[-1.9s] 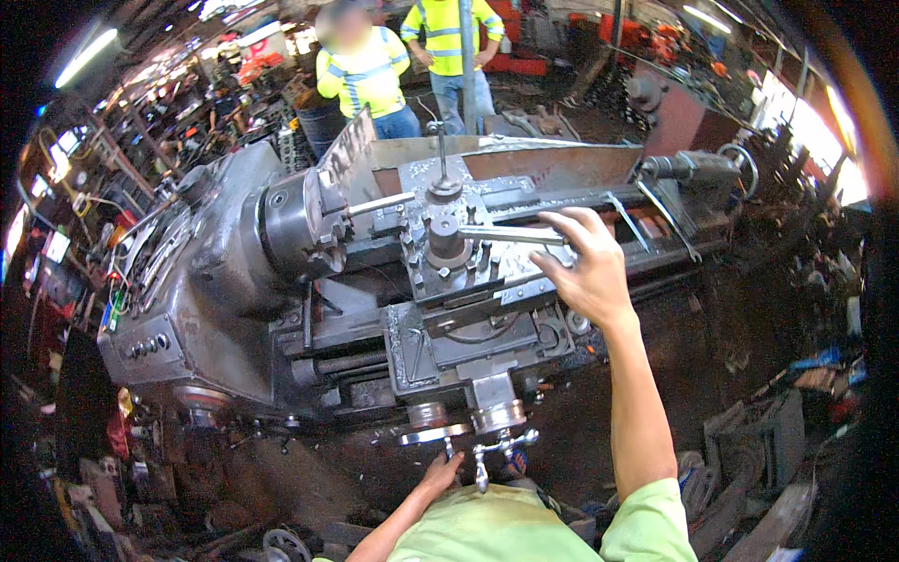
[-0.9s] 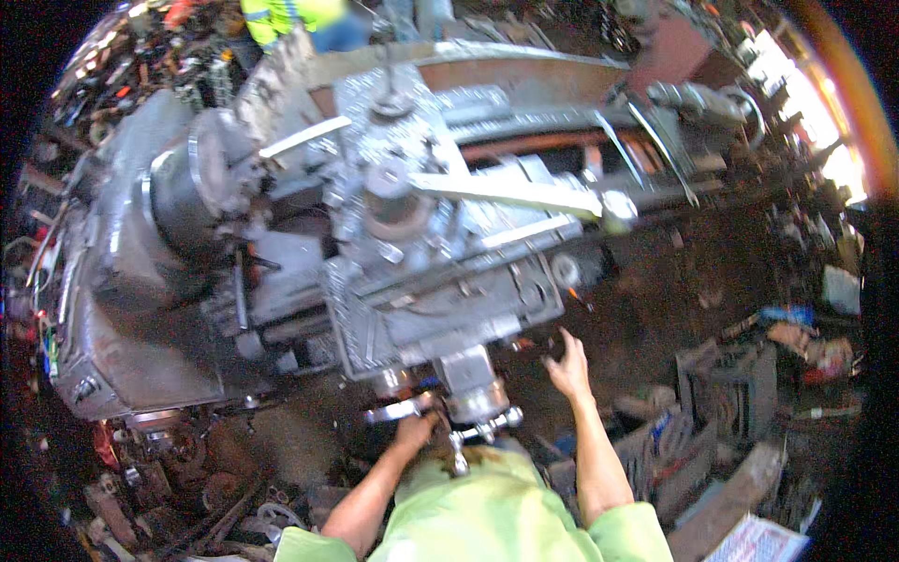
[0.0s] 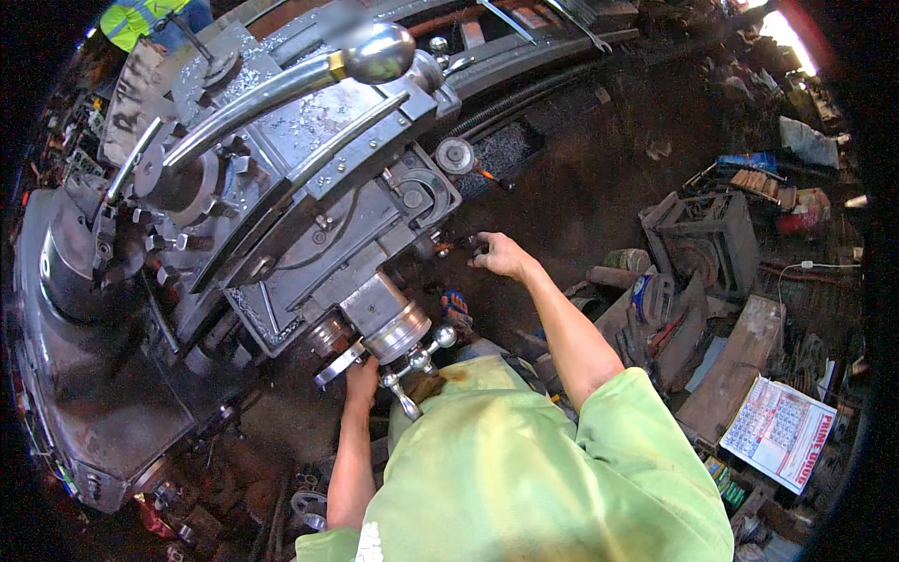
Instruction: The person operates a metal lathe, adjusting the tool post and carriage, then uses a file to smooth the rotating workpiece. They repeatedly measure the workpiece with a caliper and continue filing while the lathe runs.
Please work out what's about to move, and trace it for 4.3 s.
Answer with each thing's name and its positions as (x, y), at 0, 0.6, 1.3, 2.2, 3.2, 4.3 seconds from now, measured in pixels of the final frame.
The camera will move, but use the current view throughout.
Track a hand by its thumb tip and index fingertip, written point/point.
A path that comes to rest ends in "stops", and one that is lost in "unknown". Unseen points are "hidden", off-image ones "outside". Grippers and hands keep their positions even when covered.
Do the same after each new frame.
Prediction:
silver carriage handwheel: (341, 364) (354, 362) (368, 353) (358, 354) (313, 339) hidden
lathe control lever with black knob: (476, 244) (515, 276) (516, 290) hidden hidden hidden
left hand: (378, 353)/(379, 358) (399, 350)/(399, 354) (436, 335)/(437, 343) (370, 383)/(377, 389) (363, 339)/(368, 345) (428, 282)/(435, 275)
right hand: (474, 263)/(477, 251) (505, 286)/(507, 276) (508, 301)/(516, 285) (523, 362)/(529, 351) (485, 454)/(489, 451) (485, 495)/(491, 492)

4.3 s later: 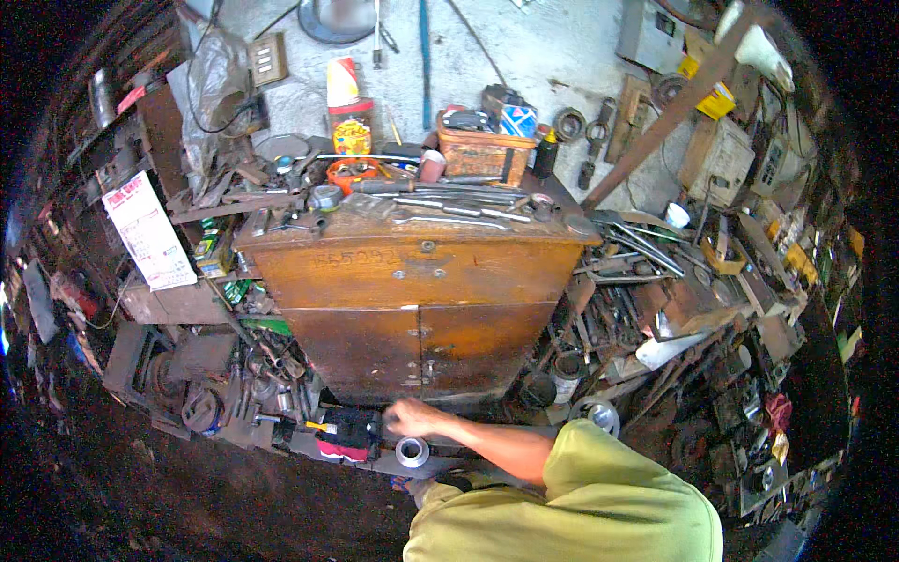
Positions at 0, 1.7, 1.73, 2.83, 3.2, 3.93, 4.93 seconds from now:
metal file with gray and yellow handle: hidden (298, 547) (301, 554) outside outside outside hidden
left hand: outside (332, 550)/(318, 546) (335, 559)/(322, 555) outside outside outside unknown
right hand: (391, 429)/(389, 421) (280, 548)/(253, 531) (289, 555)/(263, 541) outside outside outside unknown

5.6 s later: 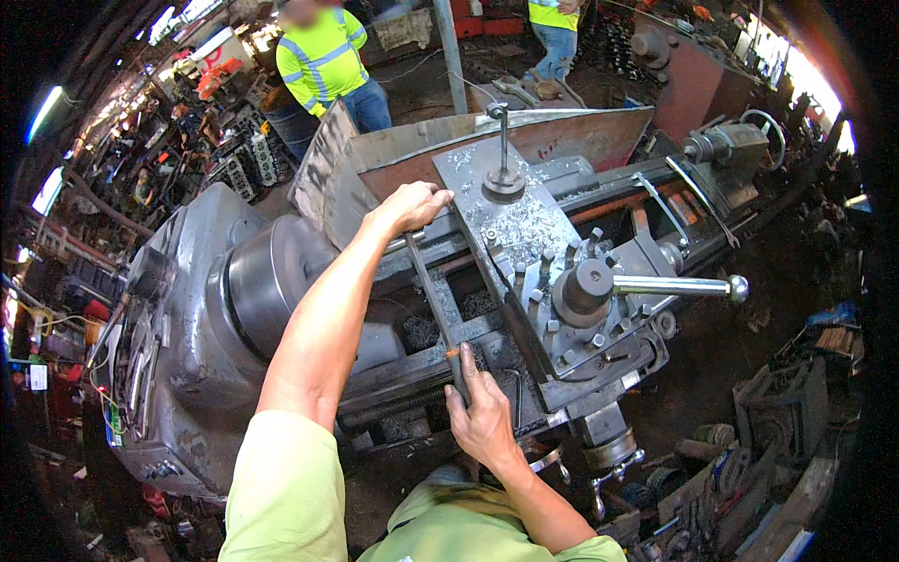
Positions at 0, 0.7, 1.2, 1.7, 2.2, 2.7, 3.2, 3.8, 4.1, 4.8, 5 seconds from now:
metal file with gray and yellow handle: (434, 303) (428, 299) (428, 291) (411, 257) (438, 287) (431, 299) (412, 261) (445, 279) (435, 302) (417, 252) (418, 234)
left hand: (452, 195)/(436, 195) (447, 188)/(428, 186) (443, 183)/(426, 184) (425, 154)/(411, 152) (452, 167)/(440, 173) (447, 184)/(432, 182) (425, 157)/(410, 153) (460, 154)/(447, 165) (451, 194)/(440, 190) (434, 149)/(414, 139) (433, 126)/(414, 125)
right hand: (453, 391)/(469, 341) (454, 386)/(467, 337) (449, 379)/(464, 327) (432, 337)/(444, 287) (460, 378)/(474, 328) (455, 384)/(466, 336) (437, 344)/(445, 295) (469, 373)/(484, 324) (465, 393)/(475, 349) (439, 329)/(448, 279) (447, 318)/(456, 269)

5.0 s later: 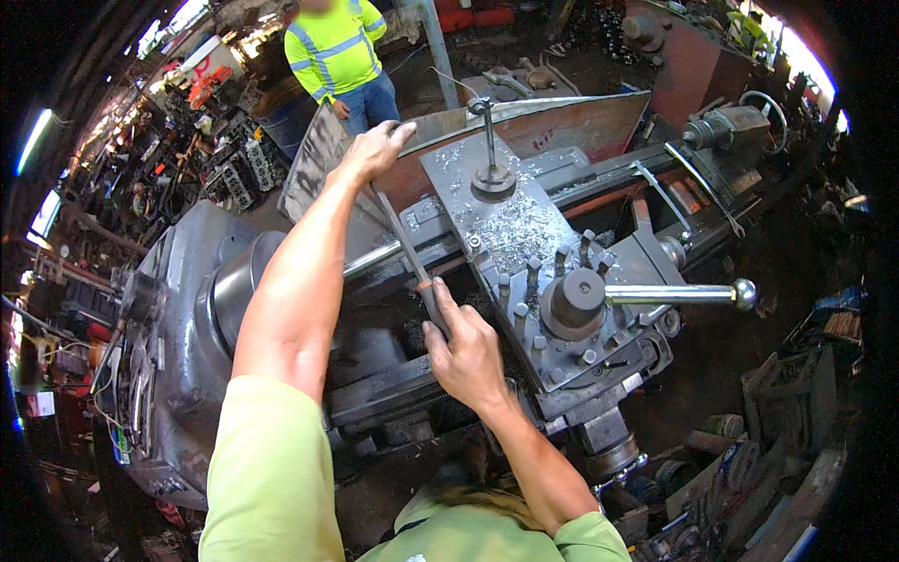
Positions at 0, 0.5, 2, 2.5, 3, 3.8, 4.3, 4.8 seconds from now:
metal file with gray and yellow handle: (403, 242) (429, 312) (395, 252) (430, 299) (400, 259) (432, 313) (392, 233) (434, 313)
left hand: (414, 126)/(396, 126) (439, 195)/(424, 191) (409, 148)/(386, 137) (440, 183)/(420, 193) (406, 156)/(387, 155) (439, 195)/(426, 195) (399, 133)/(378, 131) (441, 197)/(426, 199)
right hand: (435, 329)/(442, 279) (459, 400)/(466, 354) (420, 330)/(426, 283) (457, 389)/(467, 343) (428, 340)/(433, 291) (457, 401)/(467, 354) (422, 312)/(428, 264) (459, 403)/(471, 356)

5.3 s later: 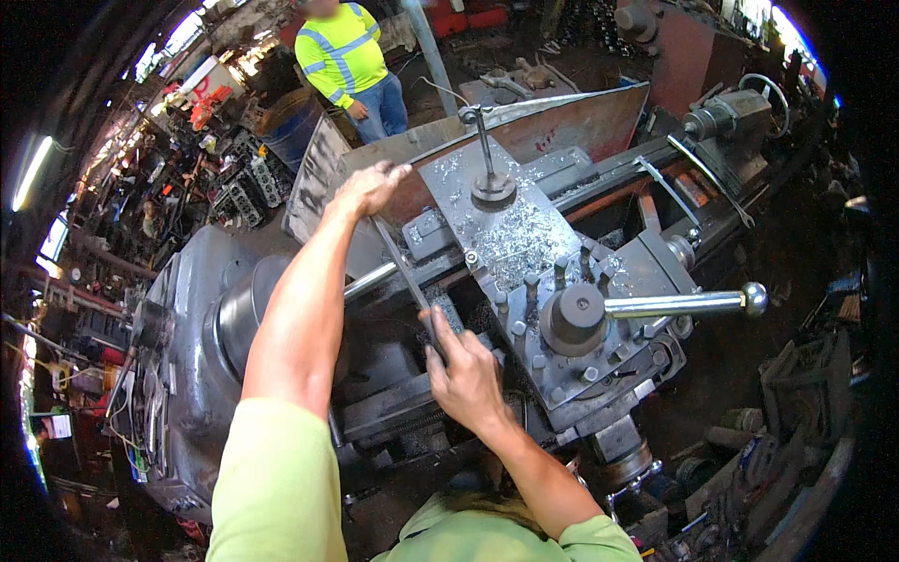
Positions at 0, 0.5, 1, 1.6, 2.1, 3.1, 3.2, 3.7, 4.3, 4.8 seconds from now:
metal file with gray and yellow handle: (405, 271) (441, 318) (410, 281) (441, 317) (423, 303) (428, 307) (424, 297) (432, 288) (410, 278) (408, 277)
left hand: (406, 167)/(387, 163) (447, 199)/(429, 203) (411, 173)/(393, 166) (443, 206)/(429, 206) (425, 198)/(412, 189) (431, 203)/(419, 199) (426, 198)/(415, 192) (426, 165)/(415, 170) (402, 180)/(389, 176) (400, 179)/(386, 177)
right hand: (433, 351)/(441, 304) (470, 409)/(480, 363) (440, 361)/(446, 313) (469, 405)/(479, 360) (452, 391)/(462, 341) (458, 393)/(466, 348) (453, 385)/(462, 338) (454, 382)/(467, 335) (439, 361)/(443, 318) (437, 361)/(442, 315)

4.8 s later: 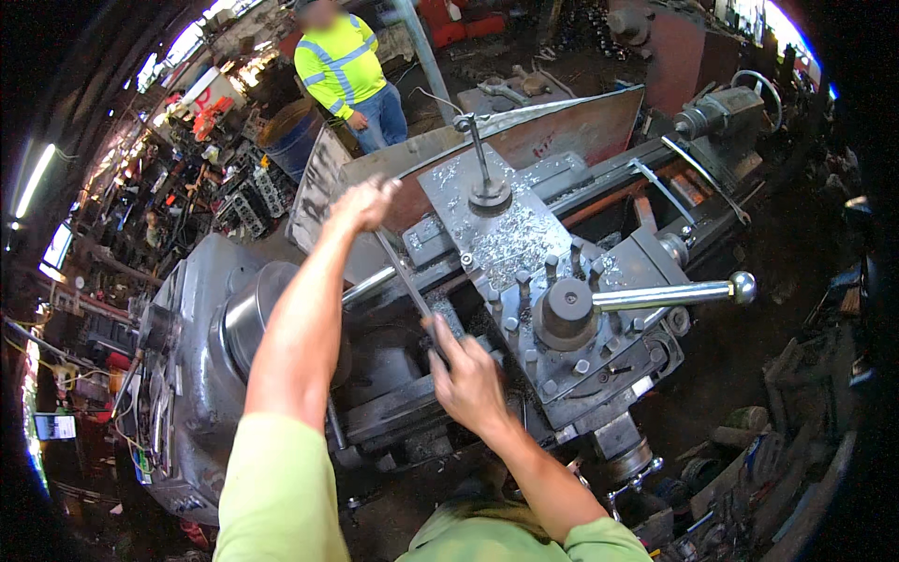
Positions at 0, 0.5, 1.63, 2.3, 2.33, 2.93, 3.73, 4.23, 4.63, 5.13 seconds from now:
metal file with gray and yellow handle: (407, 281) (398, 264) (393, 277) (397, 286) (395, 284) (425, 331) (425, 305) (480, 360) (576, 477) outside
left hand: (399, 186)/(386, 186) (410, 182)/(393, 175) (404, 192)/(386, 177) (411, 211)/(394, 191) (409, 207)/(392, 188) (427, 223)/(418, 203) (428, 204)/(414, 178) (362, 311)/(331, 262) (475, 459)/(469, 435) (571, 261)/(551, 191)
right hand: (436, 361)/(440, 315) (435, 357)/(440, 309) (430, 371)/(433, 327) (434, 380)/(434, 334) (433, 377)/(433, 332) (445, 386)/(450, 339) (449, 379)/(456, 334) (503, 444)/(518, 408) (569, 544)/(594, 515) outside

